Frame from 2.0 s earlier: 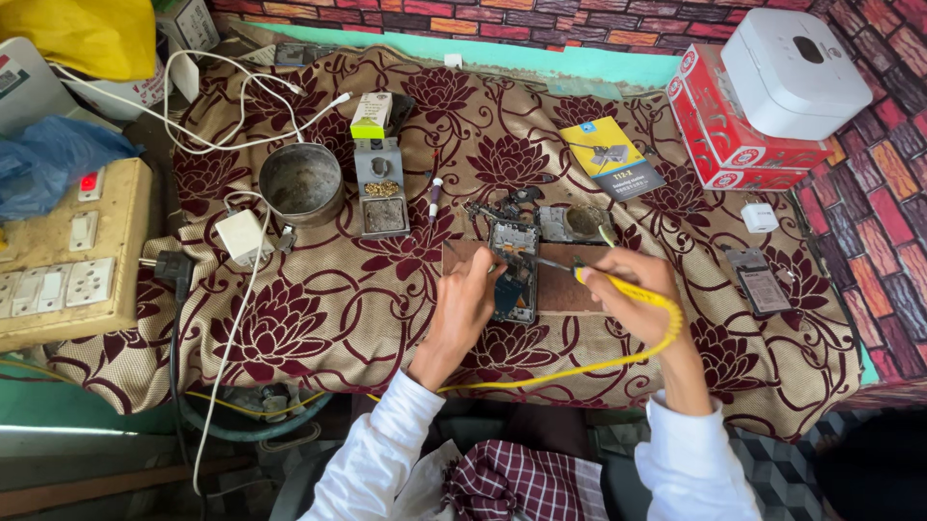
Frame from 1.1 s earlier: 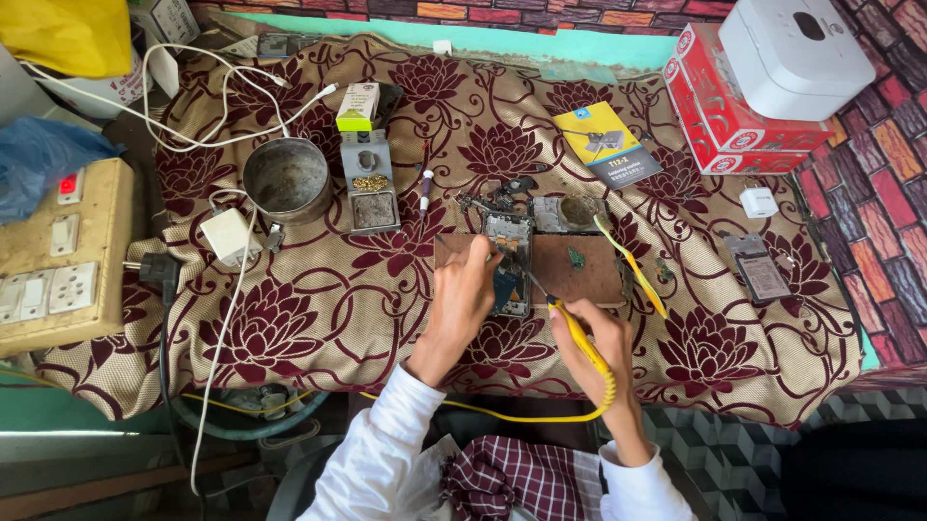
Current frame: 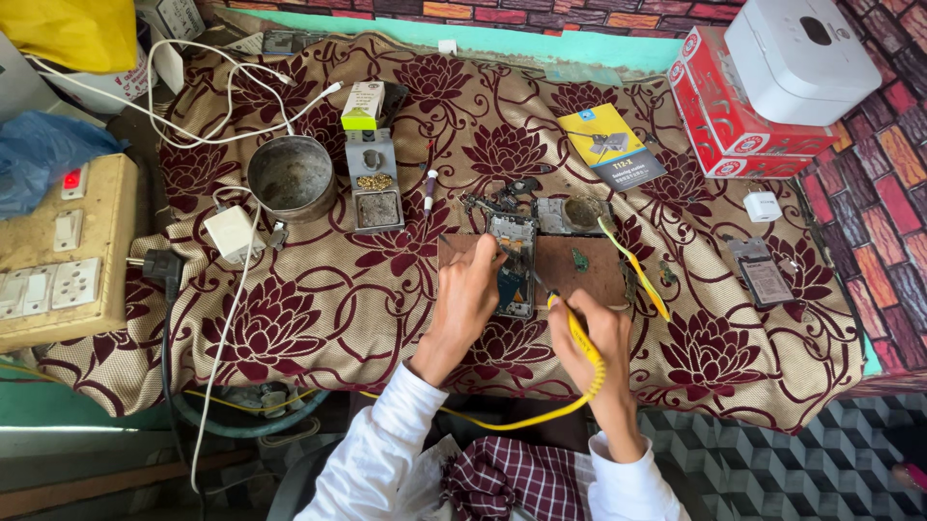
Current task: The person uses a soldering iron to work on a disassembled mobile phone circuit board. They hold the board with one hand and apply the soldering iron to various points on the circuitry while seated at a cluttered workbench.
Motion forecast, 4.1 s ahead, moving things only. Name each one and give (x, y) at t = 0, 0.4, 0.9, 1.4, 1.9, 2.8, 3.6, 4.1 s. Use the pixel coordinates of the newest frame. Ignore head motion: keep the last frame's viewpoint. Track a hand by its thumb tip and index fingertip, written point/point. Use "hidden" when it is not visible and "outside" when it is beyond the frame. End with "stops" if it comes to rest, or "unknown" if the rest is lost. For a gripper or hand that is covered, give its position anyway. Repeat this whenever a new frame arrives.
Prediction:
yellow soldering iron: (562, 310) (562, 304) (567, 310) (561, 315) (554, 311) (555, 303) (555, 304) (607, 281)
right hand: (558, 303)/(565, 324) (554, 298)/(562, 313) (564, 305)/(566, 316) (556, 306)/(562, 322) (543, 306)/(558, 322) (542, 297)/(556, 310) (542, 301)/(553, 309) (608, 282)/(611, 283)

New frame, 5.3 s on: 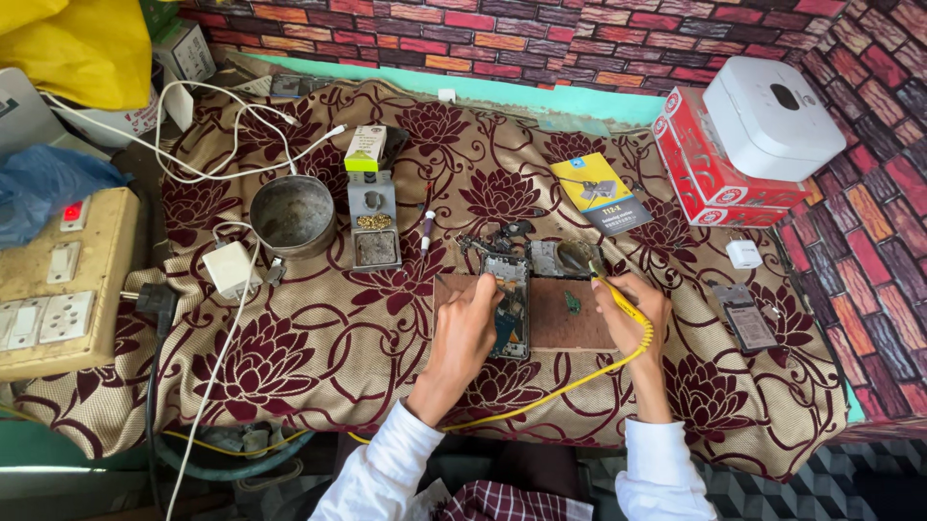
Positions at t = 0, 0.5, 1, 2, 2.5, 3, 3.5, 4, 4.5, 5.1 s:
yellow soldering iron: (608, 289) (613, 286) (607, 287) (599, 343) (577, 358) (564, 358) (566, 345) (573, 352) (566, 347) (567, 330)
right hand: (599, 284)/(601, 281) (609, 283)/(612, 283) (601, 283)/(603, 283) (601, 346)/(597, 345) (575, 358)/(577, 354) (554, 356)/(559, 351) (561, 338)/(572, 360) (573, 350)/(574, 363) (563, 338)/(576, 358) (562, 323)/(582, 341)

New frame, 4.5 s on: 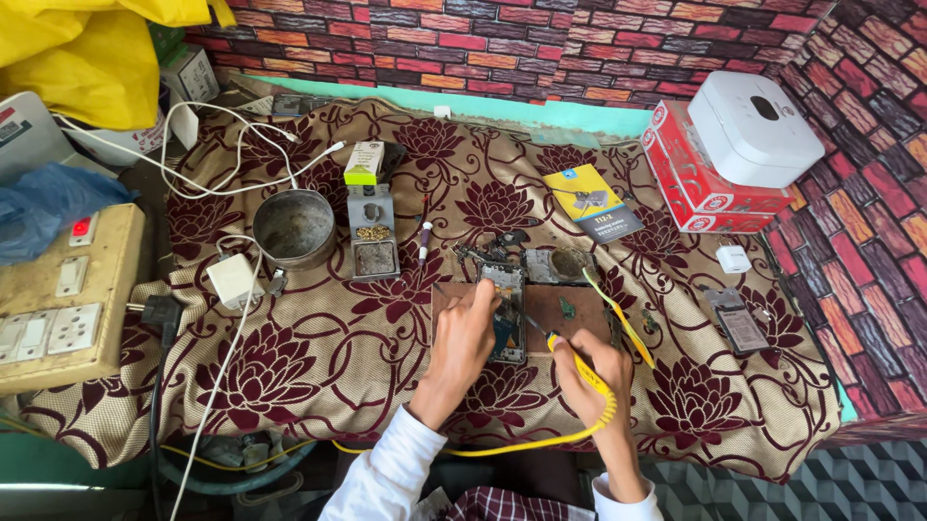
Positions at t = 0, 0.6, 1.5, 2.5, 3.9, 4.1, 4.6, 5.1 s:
right hand: (559, 339)/(571, 360) (557, 325)/(577, 342) (555, 329)/(573, 340) (555, 332)/(574, 347) stops

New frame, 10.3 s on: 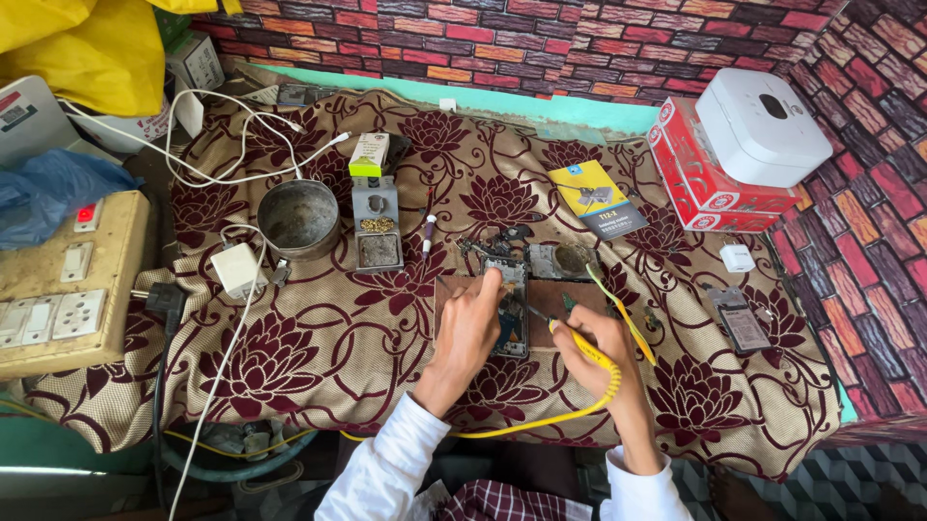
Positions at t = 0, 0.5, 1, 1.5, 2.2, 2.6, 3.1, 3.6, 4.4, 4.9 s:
yellow soldering iron: (565, 331) (570, 323) (566, 352) (566, 335) (570, 315) (574, 311) (577, 309) (576, 310) (583, 313) (573, 326)
right hand: (556, 325)/(576, 344) (566, 316)/(581, 339) (564, 345)/(576, 364) (563, 328)/(580, 348) (559, 312)/(576, 326) (570, 302)/(579, 322) (570, 305)/(582, 322) (567, 307)/(578, 323) (576, 314)/(585, 323) (565, 325)/(578, 338)

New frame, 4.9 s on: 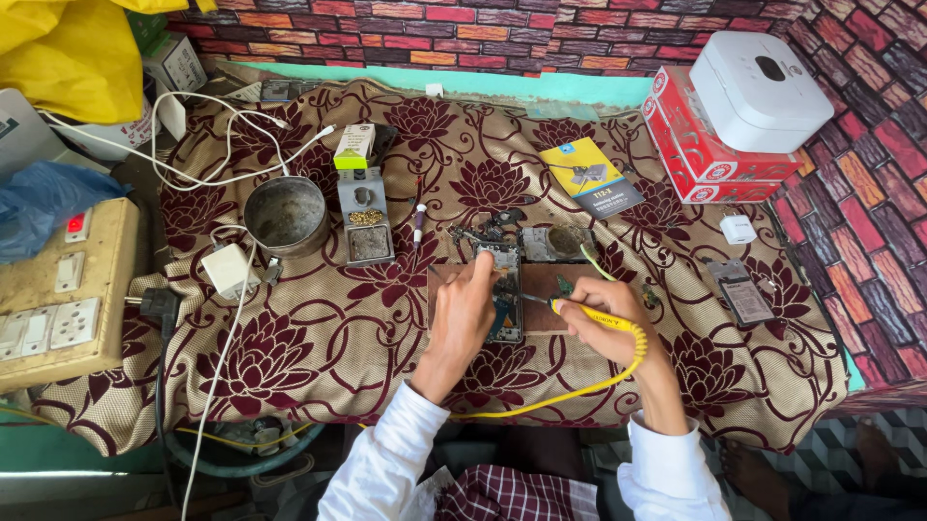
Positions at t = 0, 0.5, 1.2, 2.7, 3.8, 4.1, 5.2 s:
yellow soldering iron: (568, 308) (577, 287) (574, 289) (575, 297) (577, 288) (578, 284) (578, 298)
right hand: (560, 308)/(573, 320) (572, 281)/(580, 298) (568, 289)/(582, 299) (569, 294)/(575, 308) (572, 288)/(581, 298) (574, 283)/(582, 296) (574, 290)/(582, 311)

